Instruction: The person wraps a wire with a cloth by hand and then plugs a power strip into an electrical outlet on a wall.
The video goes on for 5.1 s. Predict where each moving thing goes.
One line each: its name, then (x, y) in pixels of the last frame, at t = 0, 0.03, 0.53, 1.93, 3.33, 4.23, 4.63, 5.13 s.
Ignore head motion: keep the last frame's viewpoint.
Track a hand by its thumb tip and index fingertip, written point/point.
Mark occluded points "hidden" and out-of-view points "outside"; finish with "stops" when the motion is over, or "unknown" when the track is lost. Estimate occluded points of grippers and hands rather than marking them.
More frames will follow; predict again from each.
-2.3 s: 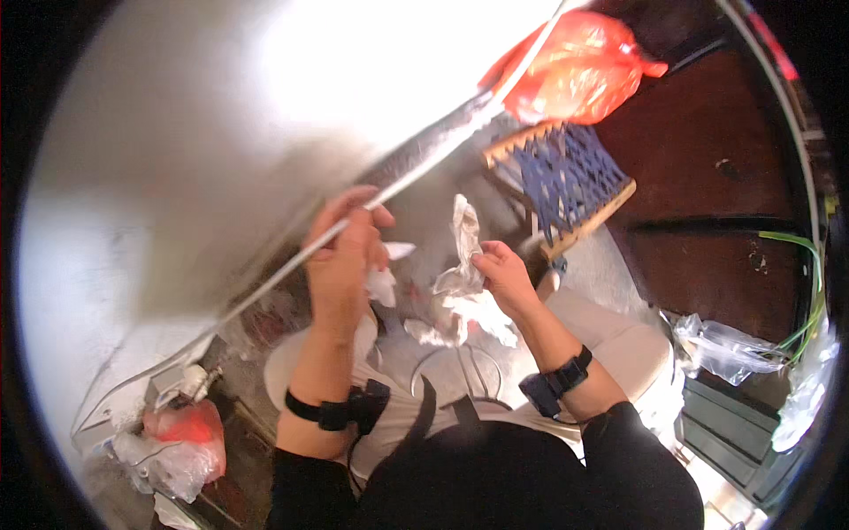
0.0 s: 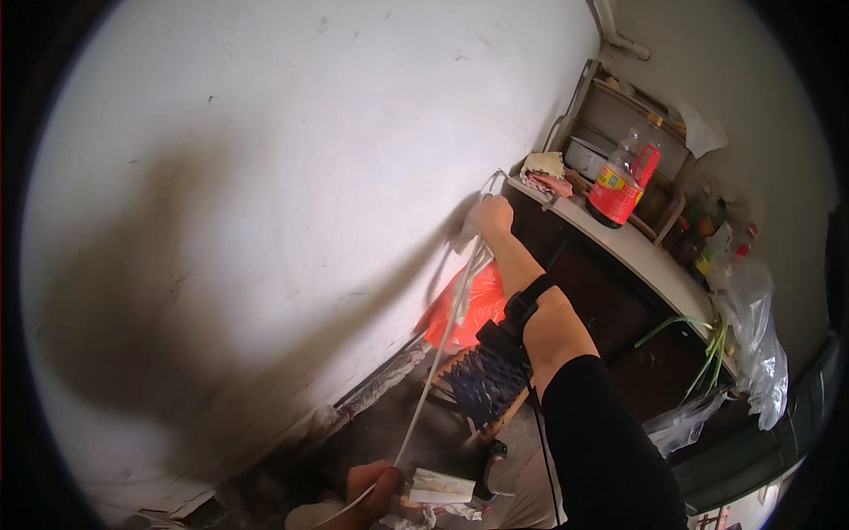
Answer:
stained white cloth: (472, 248) (473, 250) (494, 227) (131, 478) (171, 514) (407, 392) (460, 357) (350, 494)
long white cable: (439, 351) (441, 348) (457, 322) (224, 506) (249, 461) (265, 427) (259, 350) (259, 350)
left hand: (391, 470)/(398, 485) (391, 469)/(398, 485) (387, 483)/(386, 500) unknown
right hand: (482, 195)/(484, 208) (483, 191)/(485, 205) (505, 173)/(511, 178) (94, 436)/(114, 451) (118, 493)/(130, 489) (425, 369)/(427, 366) (487, 344)/(459, 336) (359, 451)/(330, 467)

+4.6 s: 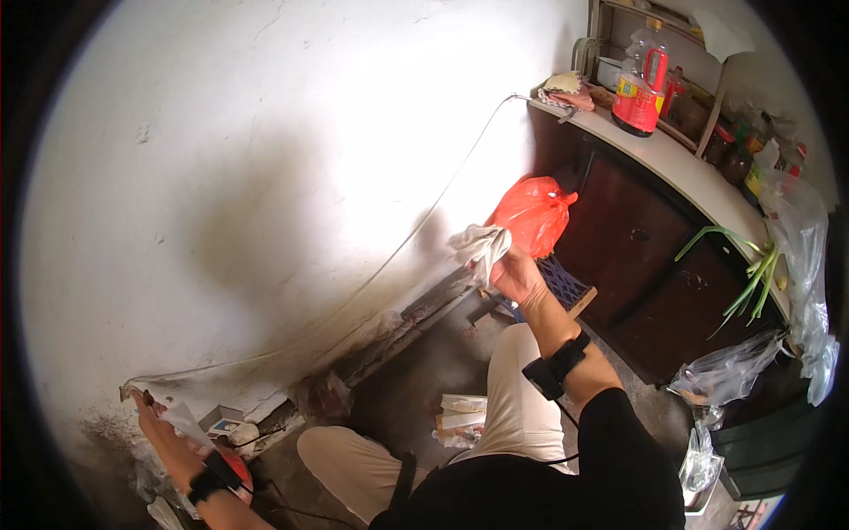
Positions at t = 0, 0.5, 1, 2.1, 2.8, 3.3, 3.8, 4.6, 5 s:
stained white cloth: (480, 248) (374, 359) (306, 405) (225, 460) (174, 449) (179, 442) (195, 447) (209, 456) (221, 449)
clean white tissue: (182, 417) (353, 436) (312, 459) (257, 497) (207, 480) (212, 478) (235, 480) (243, 481) (248, 467)
thin grey power cord with plug: hidden hidden (159, 452) (159, 452) (153, 440) (160, 436) (172, 440) (166, 450) (169, 440)
left hand: (138, 388)/(153, 393) (353, 372)/(360, 364) (267, 419)/(272, 417) (225, 463)/(226, 457) (155, 439)/(164, 440) (170, 442)/(175, 443) (197, 452)/(202, 448) (206, 460)/(211, 454) (220, 453)/(223, 446)
right hand: (502, 235)/(480, 230) (384, 318)/(362, 335) (367, 391)/(375, 388) (222, 454)/(224, 450) (153, 432)/(160, 437) (159, 424)/(161, 423) (161, 425)/(161, 418) (176, 455)/(188, 455) (177, 443)/(187, 446)

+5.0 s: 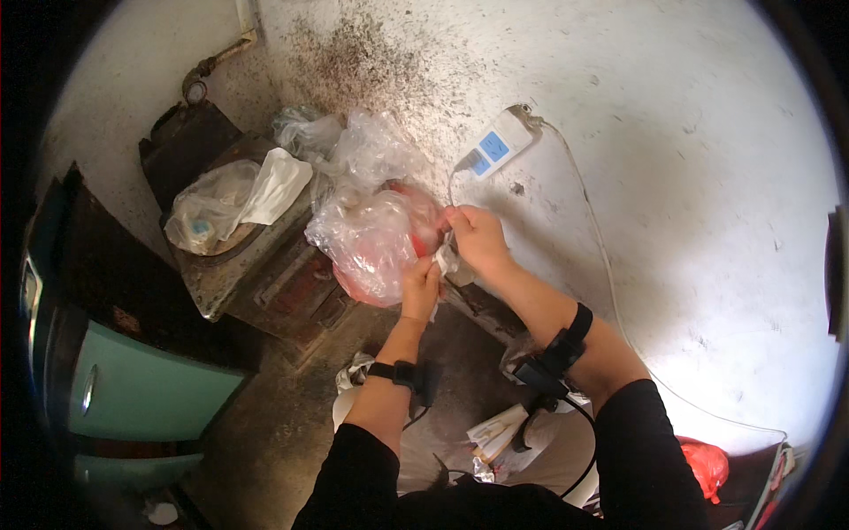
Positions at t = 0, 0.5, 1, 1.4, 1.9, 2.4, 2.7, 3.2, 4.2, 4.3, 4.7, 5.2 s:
stained white cloth: (444, 262) (425, 274) (469, 304) (483, 349) (451, 215) (501, 265) (488, 231) (479, 249) (460, 227) (460, 231) (439, 207) (495, 268)
clean white tissue: (435, 305) (398, 324) (444, 367) (448, 382) (447, 374) (445, 365) (440, 368) (441, 362) (450, 365) stops
left hand: (440, 262)/(448, 263) (420, 279)/(421, 271) (444, 309)/(454, 305) (477, 338)/(476, 329) (488, 327)/(482, 323) (482, 315)/(478, 313) (476, 317)/(473, 317) (476, 308)/(474, 307) (484, 309)/(480, 306) (483, 307)/(480, 305) stops
right hand: (449, 209)/(444, 222) (460, 198)/(451, 213) (509, 246)/(505, 230) (492, 334)/(486, 328) (471, 228)/(462, 213) (513, 265)/(505, 255) (503, 242)/(497, 228) (503, 254)/(498, 247) (472, 226)/(466, 219) (476, 231)/(470, 224) (464, 216)/(463, 210) (505, 253)/(502, 247)

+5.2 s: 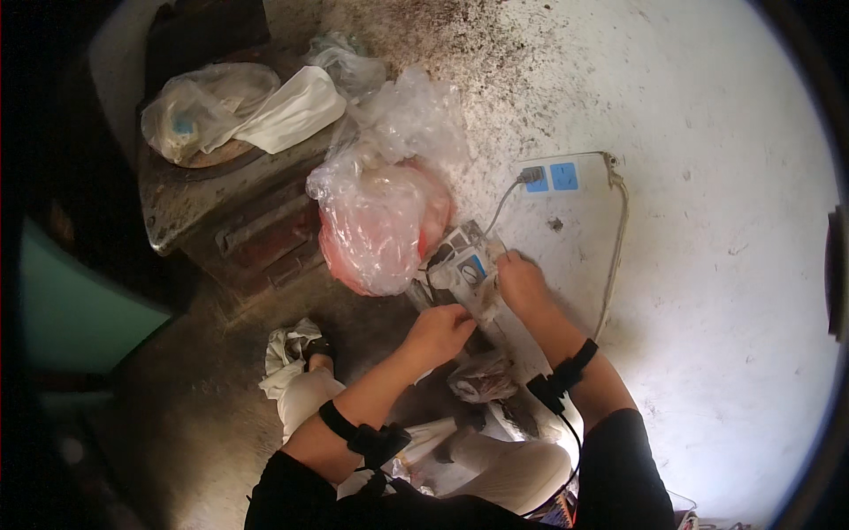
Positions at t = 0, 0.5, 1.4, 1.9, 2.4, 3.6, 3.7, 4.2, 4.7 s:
stained white cloth: (488, 285) (465, 270) (501, 305) (509, 296) (443, 279) (455, 302) (452, 301) (471, 294) (450, 294)
clean white tissue: (426, 373) (428, 372) (425, 371) (380, 358) (380, 357) (382, 355) (383, 354) (383, 355) (395, 353)
left hand: (474, 323)/(469, 318) (478, 317)/(472, 311) (475, 321)/(468, 319) (472, 349)/(460, 344) (472, 344)/(461, 339) (472, 340)/(460, 335) (474, 339)/(462, 334) (471, 341)/(460, 335) (485, 341)/(473, 336)
right hand: (504, 274)/(502, 267) (490, 253)/(490, 244) (537, 299)/(532, 286) (513, 314)/(511, 302) (454, 282)/(454, 279) (472, 297)/(467, 295) (480, 294)/(475, 292) (491, 287)/(488, 285) (471, 288)/(474, 286)

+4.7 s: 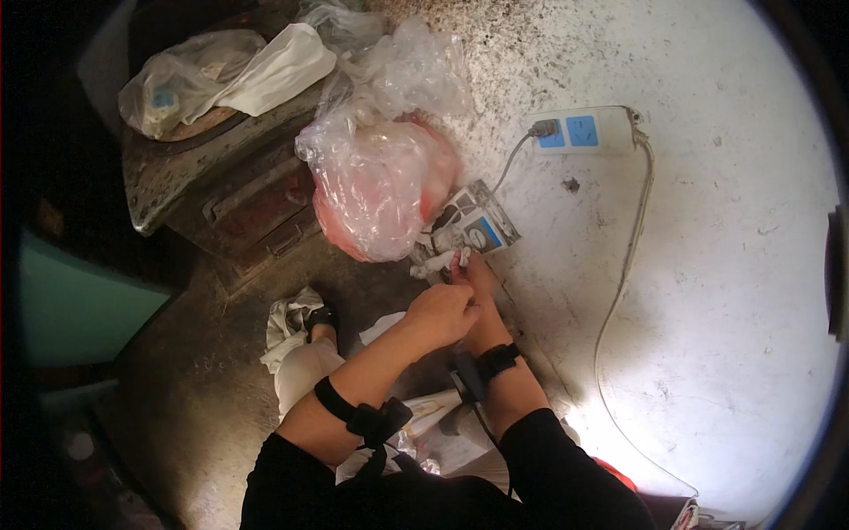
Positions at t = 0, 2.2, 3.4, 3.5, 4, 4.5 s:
stained white cloth: (442, 261) (495, 267) (471, 245) (469, 228) (459, 218) (462, 219)
left hand: (478, 311)/(466, 305) (462, 305)/(449, 301) (462, 303)/(451, 298) (468, 304)/(459, 299) stops
right hand: (464, 254)/(467, 252) (513, 245)/(508, 236) (486, 226)/(484, 216) (479, 208)/(477, 202) (473, 210)/(473, 201) (474, 199)/(472, 197)

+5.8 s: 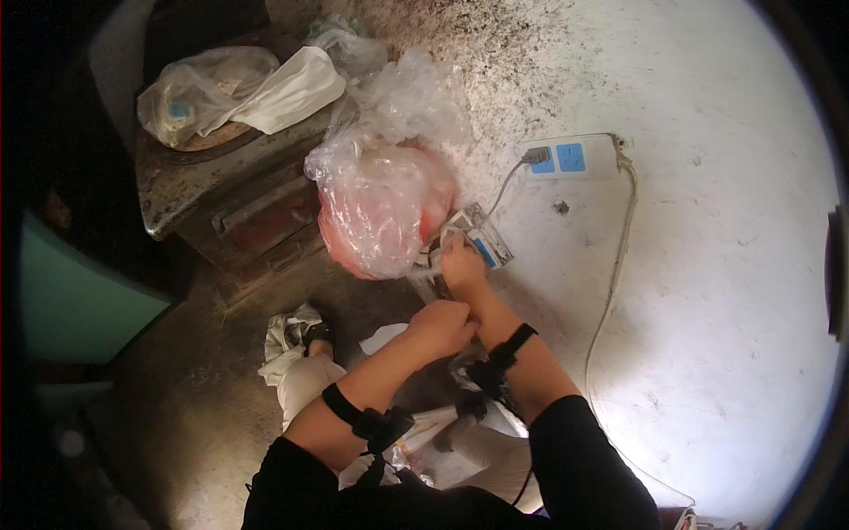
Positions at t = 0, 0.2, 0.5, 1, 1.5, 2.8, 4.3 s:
stained white cloth: (444, 246) (437, 285) (447, 259) (410, 290) (413, 269) (404, 297) (464, 364)
clean white tissue: (383, 338) (375, 339) (376, 341) (357, 348) (342, 325) (397, 297) (423, 379)
left hand: (471, 325)/(461, 319) (465, 325)/(455, 320) (466, 327)/(455, 322) (438, 368)/(426, 361) (417, 306)/(405, 305) (425, 252)/(419, 252) (482, 345)/(481, 352)
right hand: (452, 253)/(452, 239) (460, 282)/(457, 271) (445, 271)/(444, 253) (429, 262)/(434, 253) (421, 280)/(426, 278) (405, 302)/(408, 291) (499, 355)/(472, 346)

